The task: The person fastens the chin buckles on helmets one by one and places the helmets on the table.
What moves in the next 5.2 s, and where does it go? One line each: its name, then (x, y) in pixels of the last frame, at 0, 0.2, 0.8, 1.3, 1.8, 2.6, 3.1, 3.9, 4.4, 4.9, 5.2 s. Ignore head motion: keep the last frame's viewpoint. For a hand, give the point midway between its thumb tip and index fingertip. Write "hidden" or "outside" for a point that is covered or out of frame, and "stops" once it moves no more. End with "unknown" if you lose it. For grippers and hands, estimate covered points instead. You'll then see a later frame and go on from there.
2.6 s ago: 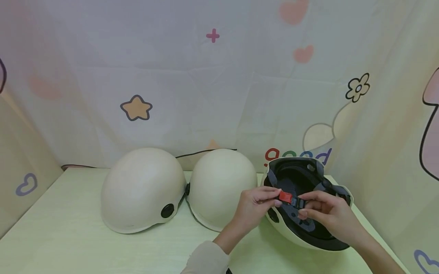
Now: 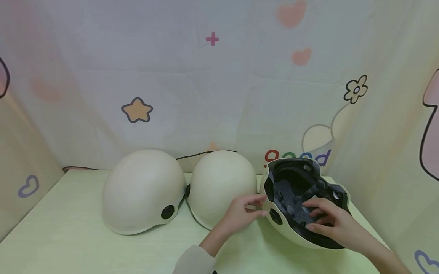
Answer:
left hand: (267, 200) (266, 203) (267, 206) (269, 208) (270, 208) (269, 206) (268, 206) (270, 207) stops
right hand: (302, 211) (298, 217) (293, 223) (303, 223) (307, 213) (320, 196) (327, 198) (326, 191) (329, 188) (332, 189) (336, 188)

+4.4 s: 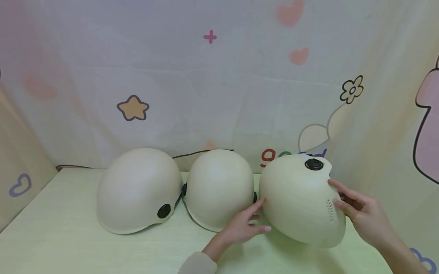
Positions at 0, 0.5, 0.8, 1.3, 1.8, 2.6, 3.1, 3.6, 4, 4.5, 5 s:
cream helmet: (303, 199) (303, 200) (304, 200) (311, 201) (311, 202) (314, 203) (308, 204) (301, 202) (297, 198) (293, 195) (293, 193)
right hand: (324, 187) (327, 188) (332, 188) (344, 190) (347, 191) (350, 201) (342, 210) (328, 212) (323, 210) (318, 207) (317, 206)

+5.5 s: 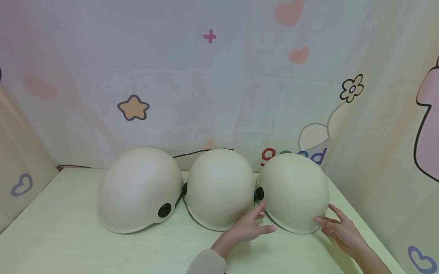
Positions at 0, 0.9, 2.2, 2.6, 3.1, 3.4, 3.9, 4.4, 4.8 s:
left hand: (270, 207) (251, 207) (194, 196) stops
right hand: (317, 205) (316, 199) (283, 199) (265, 207) (252, 206) (252, 204) (252, 203) (253, 201) (255, 193)

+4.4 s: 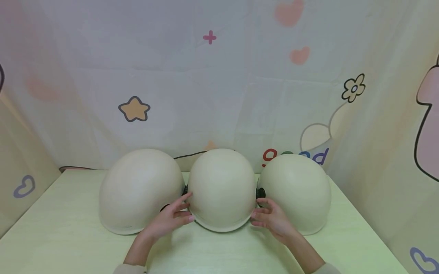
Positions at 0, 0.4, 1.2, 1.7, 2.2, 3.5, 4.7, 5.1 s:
cream helmet: (222, 190) (222, 185) (226, 181) (228, 182) (226, 185) (220, 185) (216, 188) (220, 191)
left hand: (197, 199) (198, 197) (200, 195) (206, 193) (210, 188) unknown
right hand: (254, 202) (256, 194) (257, 183) (256, 178) (250, 184) (238, 198) (238, 216) (236, 219)

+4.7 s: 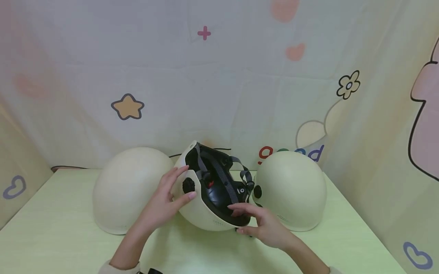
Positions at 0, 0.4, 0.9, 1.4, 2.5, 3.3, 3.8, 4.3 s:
left hand: (197, 176) (195, 179) (193, 186) stops
right hand: (234, 214) (232, 217) (243, 205) (267, 190) (259, 202) (264, 199) (265, 180) (258, 186)

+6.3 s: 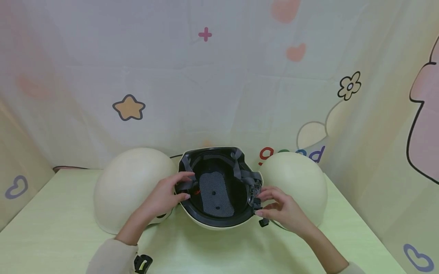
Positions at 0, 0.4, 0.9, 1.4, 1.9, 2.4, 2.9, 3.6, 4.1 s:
left hand: (196, 182) (195, 180) (190, 178) (186, 183) (181, 180) (182, 179) (185, 182) stops

